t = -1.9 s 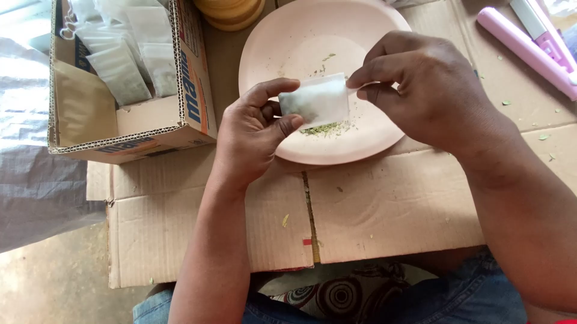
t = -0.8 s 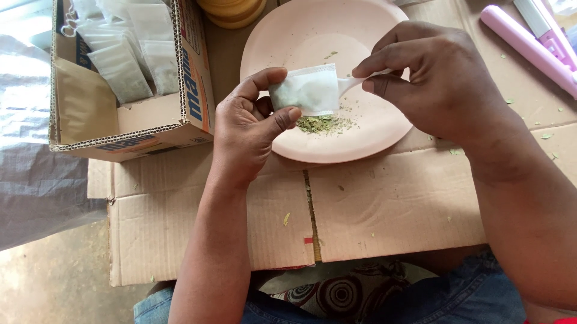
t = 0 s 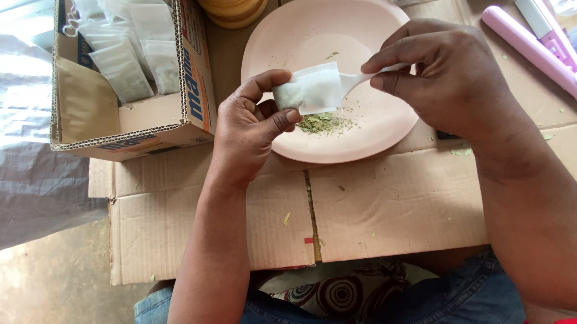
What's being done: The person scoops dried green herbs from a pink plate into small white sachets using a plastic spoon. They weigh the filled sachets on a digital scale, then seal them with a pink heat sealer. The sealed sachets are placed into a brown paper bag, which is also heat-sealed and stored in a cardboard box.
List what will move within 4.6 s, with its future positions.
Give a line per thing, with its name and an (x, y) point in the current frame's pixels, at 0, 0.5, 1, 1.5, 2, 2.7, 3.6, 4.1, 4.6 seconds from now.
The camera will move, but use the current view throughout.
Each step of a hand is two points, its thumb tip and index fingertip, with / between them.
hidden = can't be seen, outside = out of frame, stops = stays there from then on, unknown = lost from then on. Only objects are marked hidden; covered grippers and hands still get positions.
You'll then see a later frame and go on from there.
small white herb sachet: (307, 89) (293, 72) (265, 47) (300, 62) (396, 50) (474, 75) (472, 79) stops
white plastic spoon: (371, 75) (390, 55) (384, 66) (392, 70) stops
left hand: (300, 116)/(288, 77) (286, 107)/(265, 64) (255, 93)/(236, 50) (281, 99)/(264, 57) (297, 100)/(289, 67) (301, 98)/(293, 75) stops
right hand: (367, 77)/(365, 68) (391, 57)/(389, 44) (386, 62)/(383, 61) (386, 62)/(382, 45) (405, 42)/(403, 37) (511, 60)/(515, 33) (522, 45)/(532, 30) (520, 46)/(531, 32) (502, 59)/(514, 47)

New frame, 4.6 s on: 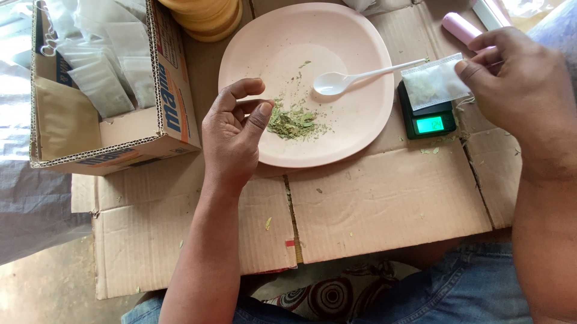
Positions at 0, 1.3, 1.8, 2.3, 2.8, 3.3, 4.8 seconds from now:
small white herb sachet: (435, 82) (270, 94) (269, 95) (275, 100) (279, 104) (281, 106) (287, 108)
white plastic spoon: (368, 75) (368, 75) (361, 83) (351, 67) (345, 78) (346, 80) (332, 93)
left hand: (269, 105)/(260, 85) (274, 116)/(253, 81) (266, 111)/(256, 93) (262, 108)/(264, 104) (263, 108)/(268, 109) (264, 108)/(271, 109) (269, 111)/(277, 109)
right hand: (460, 62)/(471, 50) (332, 83)/(332, 60) (363, 83)/(360, 78) (353, 67)/(349, 60) (350, 75)/(344, 74) (349, 74)/(341, 75) (336, 87)/(331, 90)

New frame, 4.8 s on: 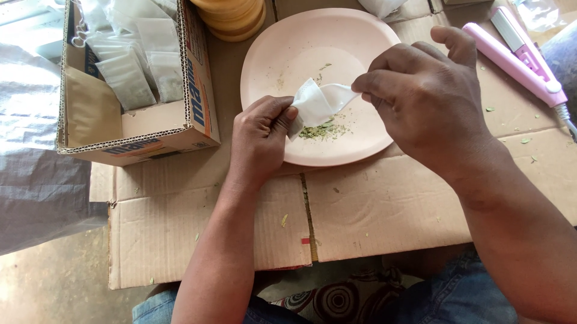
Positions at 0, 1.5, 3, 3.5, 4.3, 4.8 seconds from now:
small white herb sachet: (309, 106) (295, 100) (294, 102) (294, 102) (290, 97) (288, 97)
white plastic spoon: (358, 92) (351, 106) (365, 93) (348, 108) (354, 95) (338, 104)
left hand: (293, 108)/(300, 106) (273, 101)/(280, 99) (275, 103)/(281, 100) (276, 103)/(281, 100) (268, 99)/(273, 95) (266, 99)/(272, 94)
right hand: (361, 87)/(356, 90) (358, 96)/(348, 102) (377, 82)/(362, 86) (350, 100)/(344, 105) (355, 89)/(350, 91) (340, 100)/(333, 102)

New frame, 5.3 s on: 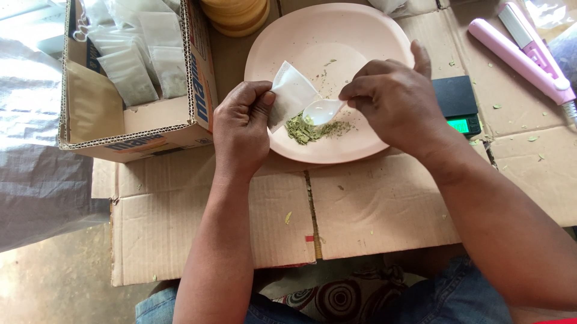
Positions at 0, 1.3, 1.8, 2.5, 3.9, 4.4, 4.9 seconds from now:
small white herb sachet: (291, 93) (301, 90) (270, 67) (335, 96) (453, 83) stops
white plastic spoon: (348, 101) (363, 43) (369, 63) (372, 110) stops
left hand: (270, 95)/(275, 90) (286, 97)/(292, 84) (274, 91)/(269, 75) (331, 127)/(326, 89) (314, 110)/(307, 87) stops
right hand: (350, 98)/(342, 99) (346, 16)/(359, 68) (378, 42)/(377, 58) (348, 80)/(345, 72) (490, 43)/(487, 35) (490, 46)/(485, 35) (472, 58)/(471, 59)

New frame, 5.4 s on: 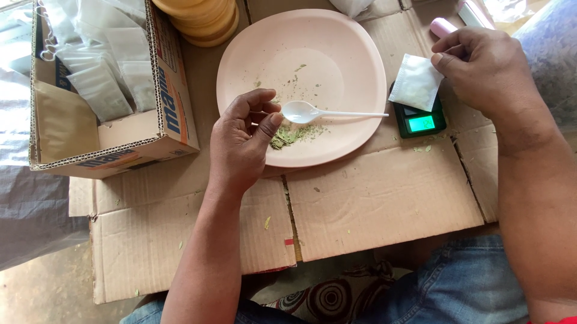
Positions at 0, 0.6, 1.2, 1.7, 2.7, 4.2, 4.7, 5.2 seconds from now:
small white herb sachet: (417, 83) (416, 83) (417, 79) (272, 105) (244, 90) (265, 96) (254, 87) (258, 87)
white plastic spoon: (334, 113) (334, 113) (334, 113) (334, 113) (321, 87) (324, 52) (319, 29) (332, 109)
left hand: (280, 116)/(274, 94) (280, 117)/(274, 94) (279, 115)/(274, 93) (286, 133)/(271, 89) (230, 98)/(239, 102) (253, 104)/(259, 110) (243, 98)/(253, 97) (249, 101)/(253, 83)
right hand: (438, 56)/(437, 56) (439, 54)/(438, 57) (443, 49)/(441, 42) (293, 88)/(293, 72) (346, 83)/(325, 85) (344, 42)/(326, 38) (331, 14)/(320, 13) (338, 111)/(334, 105)

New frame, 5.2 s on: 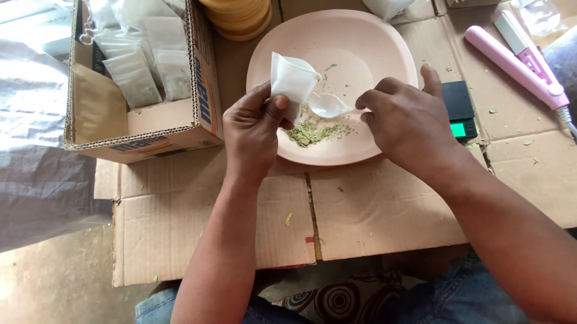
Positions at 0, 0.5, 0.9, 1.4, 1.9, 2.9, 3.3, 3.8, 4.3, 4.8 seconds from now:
small white herb sachet: (292, 84) (339, 100) (459, 84) (449, 87) (449, 87) (449, 87) (448, 87) (447, 87) (481, 56) (432, 78)
white plastic spoon: (360, 111) (372, 113) stops
left hand: (283, 97)/(286, 80) (326, 127)/(318, 96) (308, 109)/(304, 89) (308, 110)/(304, 91) stops
right hand: (366, 113)/(362, 107) (356, 87)/(356, 59) (473, 54)/(471, 38) (479, 52)/(473, 39) (474, 34)/(488, 31) (472, 58)/(474, 43) (469, 63)/(472, 57) (471, 68)/(474, 57) (508, 44)/(510, 32) (458, 52)/(460, 38)

